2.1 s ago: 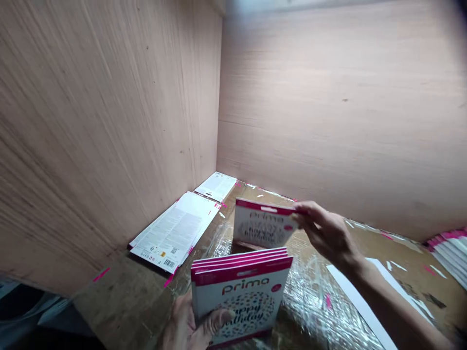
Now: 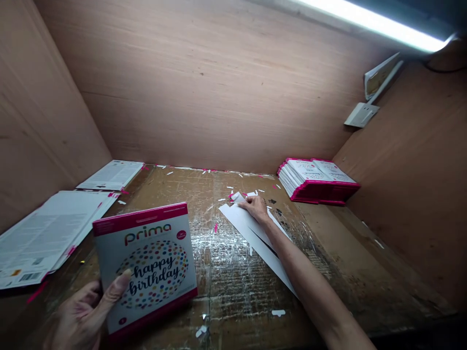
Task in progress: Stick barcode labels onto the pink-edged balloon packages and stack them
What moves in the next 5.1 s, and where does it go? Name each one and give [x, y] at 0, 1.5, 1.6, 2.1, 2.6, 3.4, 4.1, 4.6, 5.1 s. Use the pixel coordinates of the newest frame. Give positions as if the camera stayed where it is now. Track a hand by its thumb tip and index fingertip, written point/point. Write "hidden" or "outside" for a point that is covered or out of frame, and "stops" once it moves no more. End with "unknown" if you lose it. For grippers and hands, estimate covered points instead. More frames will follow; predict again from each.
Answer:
bundle of pink-edged balloon packages: hidden [158, 267] [161, 267] [159, 265] [150, 265] [154, 261] [179, 269] [201, 270] [200, 261]
white paper strip: [247, 206] [156, 274] [154, 275] [150, 274] [163, 261] [167, 261] [184, 273] [198, 271] [193, 267]
right hand: [239, 203]/[243, 206] [163, 264]/[181, 271] [162, 265]/[180, 272] [155, 264]/[172, 270] [184, 253]/[192, 238] [195, 249]/[194, 247] [185, 281]/[184, 267] [212, 271]/[205, 257] [205, 265]/[203, 254]

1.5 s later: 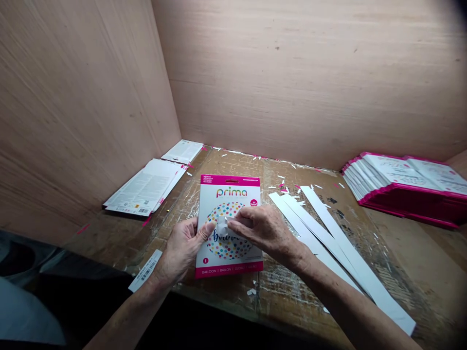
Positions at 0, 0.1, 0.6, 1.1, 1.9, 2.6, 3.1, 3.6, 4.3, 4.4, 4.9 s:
bundle of pink-edged balloon packages: [229, 224] [231, 224] [228, 223] [221, 221] [224, 219] [243, 231] [265, 237] [264, 230] [262, 234] stops
white paper strip: [226, 228] [224, 229] [221, 228] [232, 221] [233, 222] [247, 236] [263, 237] [257, 233] [252, 238] stops
left hand: [221, 225]/[219, 225] [221, 225]/[219, 226] [219, 223]/[218, 223] [212, 221]/[207, 218] [216, 220]/[211, 218] [235, 232]/[229, 234] [228, 226]/[241, 233] [223, 218]/[247, 225] [244, 225]/[246, 236] [247, 229]/[244, 241] [248, 228]/[242, 236]
right hand: [231, 223]/[244, 233] [230, 224]/[243, 234] [224, 222]/[236, 231] [249, 220]/[255, 209] [258, 219]/[254, 218] [251, 241]/[245, 232] [277, 241]/[266, 228] [267, 235]/[261, 226] [267, 242]/[260, 230] stops

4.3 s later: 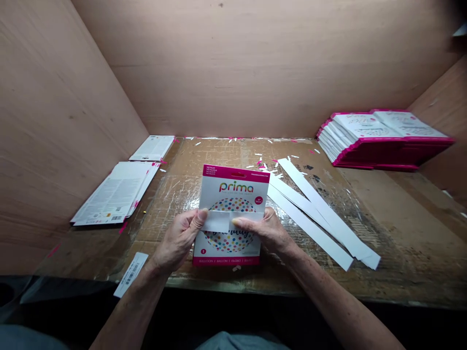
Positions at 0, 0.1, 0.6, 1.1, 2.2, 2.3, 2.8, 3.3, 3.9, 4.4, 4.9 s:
bundle of pink-edged balloon packages: [231, 216] [230, 216] [229, 216] [233, 220] [51, 221] [61, 221] [145, 210] [188, 204] [188, 205] [188, 205] [194, 206]
white paper strip: [222, 222] [223, 222] [223, 222] [226, 226] [61, 226] [72, 224] [150, 215] [186, 207] [187, 208] [188, 209] [200, 208]
white barcode label: [131, 274] [131, 274] [131, 274] [131, 274] [131, 283] [130, 284] [143, 258] [191, 209] [191, 208] [190, 210] [194, 211]
left hand: [210, 212]/[217, 222] [212, 214]/[215, 226] [216, 214]/[214, 222] [225, 221]/[223, 229] [33, 229]/[34, 237] [40, 227]/[43, 234] [131, 217]/[137, 216] [175, 207]/[175, 217] [176, 208]/[175, 218] [178, 206]/[180, 214] [184, 207]/[184, 212]
right hand: [235, 223]/[232, 212] [235, 224]/[231, 213] [236, 225]/[230, 213] [241, 228]/[232, 215] [143, 256]/[139, 253] [143, 257]/[137, 256] [153, 253]/[169, 228] [198, 206]/[208, 196] [198, 204]/[206, 196] [197, 202]/[208, 194] [201, 203]/[210, 194]

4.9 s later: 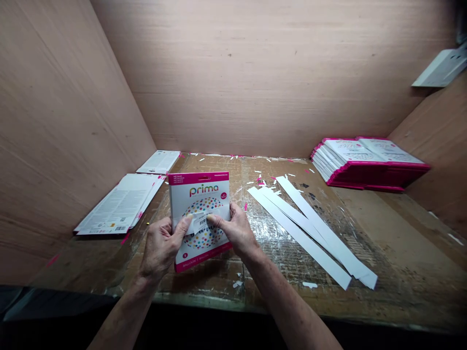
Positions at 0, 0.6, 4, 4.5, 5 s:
bundle of pink-edged balloon packages: [201, 219] [206, 224] [386, 150] [392, 147] [392, 147]
bunch of long white paper strips: [310, 228] [310, 228] [310, 228] [289, 217] [297, 218]
right hand: [208, 216]/[215, 207] [207, 222]/[224, 209] [379, 146]/[381, 145] [287, 226]/[300, 207] [295, 218]/[304, 212]

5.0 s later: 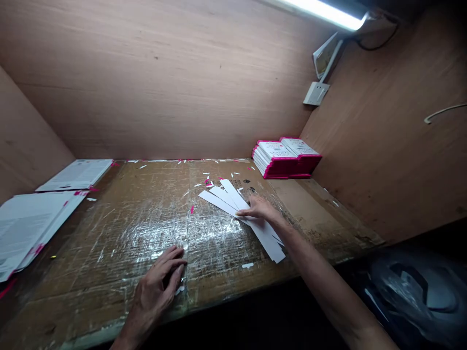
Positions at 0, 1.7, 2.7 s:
bunch of long white paper strips: [244, 213] [346, 215] [346, 215]
small white and pink paper scraps: [209, 183] [209, 183] [261, 267]
stack of flat polka-dot foil balloons: hidden [215, 183] [85, 87]
left hand: [183, 267]/[187, 263] [198, 167]/[191, 162] [247, 289]/[248, 264]
right hand: [237, 213]/[245, 206] [236, 164]/[241, 161] [271, 231]/[262, 225]

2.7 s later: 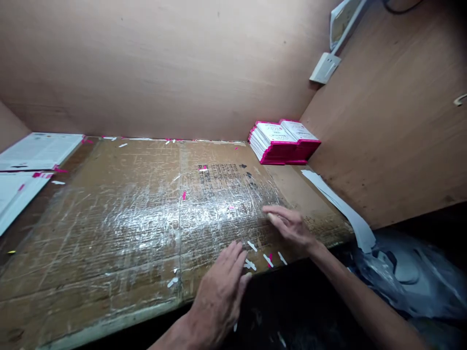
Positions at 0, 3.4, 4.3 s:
stack of flat polka-dot foil balloons: [0, 0] [268, 260] [253, 287]
left hand: [245, 280]/[246, 254] [213, 221]/[225, 212] [209, 230]/[214, 224]
right hand: [270, 220]/[260, 213] [259, 190]/[260, 184] [280, 237]/[270, 229]

